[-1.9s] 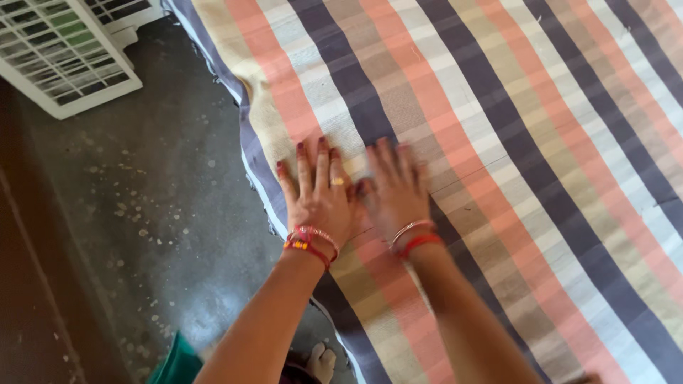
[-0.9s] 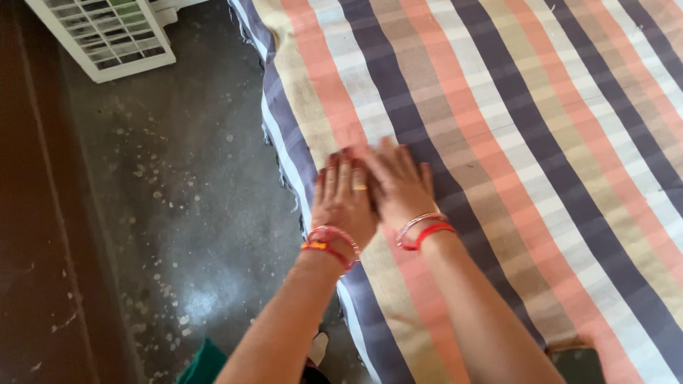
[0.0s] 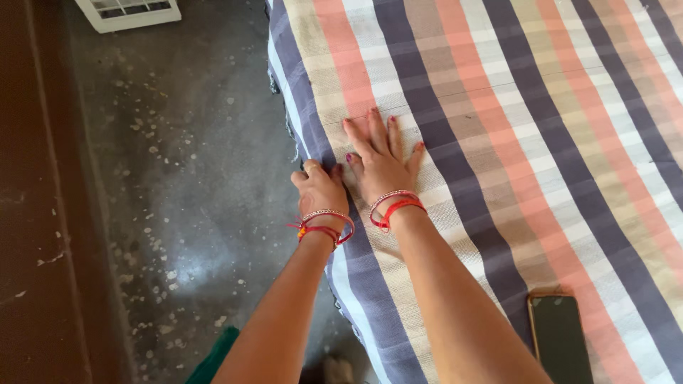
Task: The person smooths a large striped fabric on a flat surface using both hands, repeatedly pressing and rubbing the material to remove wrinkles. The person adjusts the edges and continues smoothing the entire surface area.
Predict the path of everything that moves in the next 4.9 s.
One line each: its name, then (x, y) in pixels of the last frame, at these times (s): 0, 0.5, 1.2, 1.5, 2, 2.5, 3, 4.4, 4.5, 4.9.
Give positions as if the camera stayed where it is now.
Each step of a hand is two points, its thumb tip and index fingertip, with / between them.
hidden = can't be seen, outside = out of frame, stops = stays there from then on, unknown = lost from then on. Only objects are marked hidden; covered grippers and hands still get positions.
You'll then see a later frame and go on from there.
large striped fabric sheet: (502, 171) (481, 161) (475, 152) (468, 151) (456, 149) (458, 158) (466, 160) (435, 146) (428, 147) (411, 146)
left hand: (338, 166)/(318, 168) (308, 156)/(288, 149) (357, 183)/(345, 139) (338, 195)/(325, 159) (347, 178)/(320, 145) (365, 168)/(338, 129) (350, 173)/(323, 129) (341, 171)/(324, 128) (294, 162)/(261, 133) (380, 175)/(359, 143)
right hand: (353, 157)/(347, 120) (359, 181)/(346, 144) (378, 166)/(387, 128) (363, 183)/(351, 160) (416, 193)/(405, 161) (415, 162)/(429, 132) (458, 182)/(486, 153) (471, 183)/(490, 152) (494, 178)/(522, 154) (397, 166)/(412, 129)

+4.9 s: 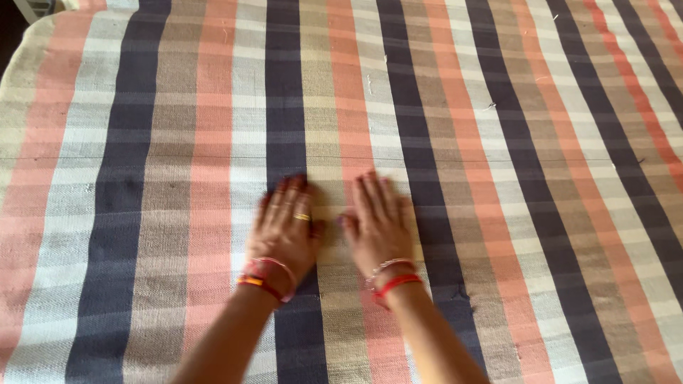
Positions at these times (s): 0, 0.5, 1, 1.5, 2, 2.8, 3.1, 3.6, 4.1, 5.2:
large striped fabric sheet: (357, 192) (337, 187) (345, 188) (362, 196) (372, 199) (369, 206) (387, 205) (385, 205) (365, 200) (356, 201)
left hand: (323, 221)/(305, 187) (203, 212)/(167, 177) (326, 246)/(288, 207) (385, 254)/(350, 199) (394, 263)/(358, 215) (412, 257)/(412, 220) (344, 208)/(312, 172) (362, 201)/(347, 165) (307, 189)/(284, 151) (336, 276)/(326, 231)
right hand: (341, 212)/(361, 174) (434, 230)/(473, 210) (430, 218)/(470, 201) (420, 218)/(458, 188) (409, 222)/(448, 193) (432, 212)/(453, 178) (509, 213)/(552, 205) (509, 211)/(543, 188) (477, 204)/(508, 180) (352, 262)/(355, 222)

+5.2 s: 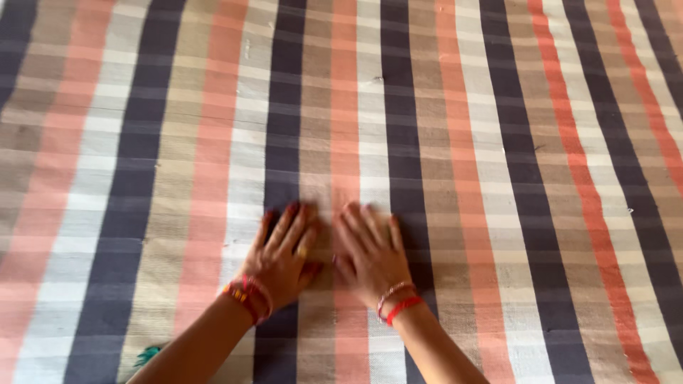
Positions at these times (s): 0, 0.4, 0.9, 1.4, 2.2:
large striped fabric sheet: (341, 192) (347, 185) stops
left hand: (319, 266)/(311, 222) (325, 209)/(313, 179) (332, 209)/(311, 180) (338, 211)/(314, 199) (320, 257)/(299, 240)
right hand: (336, 253)/(340, 213) (368, 210)/(383, 178) (361, 216)/(371, 181) (389, 228)/(417, 214) (391, 258)/(409, 222)

